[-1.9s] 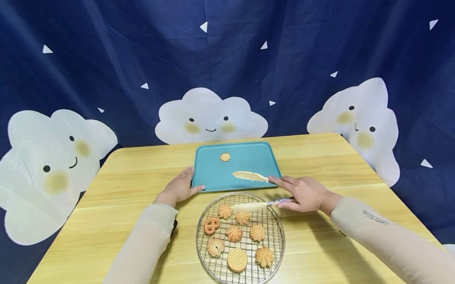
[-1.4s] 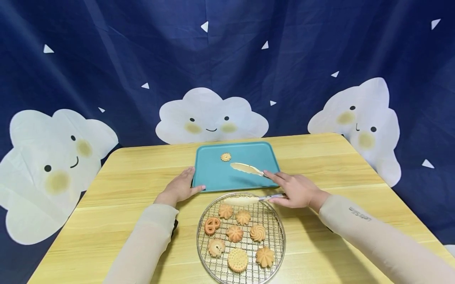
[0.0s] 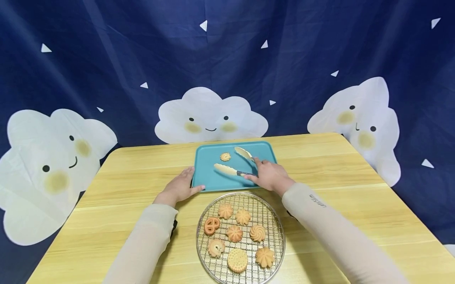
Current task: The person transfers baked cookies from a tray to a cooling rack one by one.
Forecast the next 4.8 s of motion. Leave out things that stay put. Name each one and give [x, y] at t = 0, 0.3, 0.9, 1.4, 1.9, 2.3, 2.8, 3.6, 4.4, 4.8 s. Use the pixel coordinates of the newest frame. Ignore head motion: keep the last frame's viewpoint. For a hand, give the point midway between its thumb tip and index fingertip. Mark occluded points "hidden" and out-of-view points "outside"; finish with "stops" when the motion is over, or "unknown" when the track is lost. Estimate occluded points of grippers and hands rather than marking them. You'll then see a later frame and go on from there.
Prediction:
metal tongs with cream tips: [237, 173] [237, 170] [237, 169] [237, 168] [244, 162] [251, 166] [259, 175] [270, 187] [286, 202] [289, 208]
small round swirl cookie: [225, 157] [225, 157] [225, 157] [225, 157] [229, 150] [234, 153] [236, 163] [242, 179] [254, 200] [256, 208]
right hand: [249, 166] [246, 165] [243, 165] [242, 165] [250, 162] [258, 165] [268, 174] [279, 184] [294, 196] [297, 200]

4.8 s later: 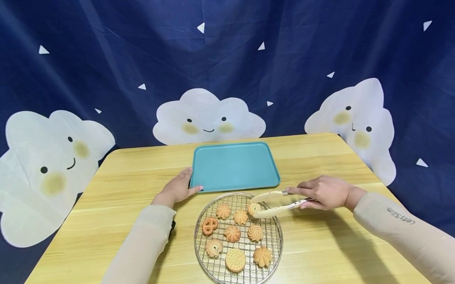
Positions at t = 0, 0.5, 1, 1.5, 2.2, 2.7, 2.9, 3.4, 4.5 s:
metal tongs with cream tips: [287, 207] [289, 211] [288, 207] [281, 205] [271, 179] [271, 167] [273, 164] [281, 159] [285, 163]
right hand: [294, 200] [295, 202] [293, 195] [287, 190] [283, 171] [286, 162] [287, 160] [296, 158] [301, 163]

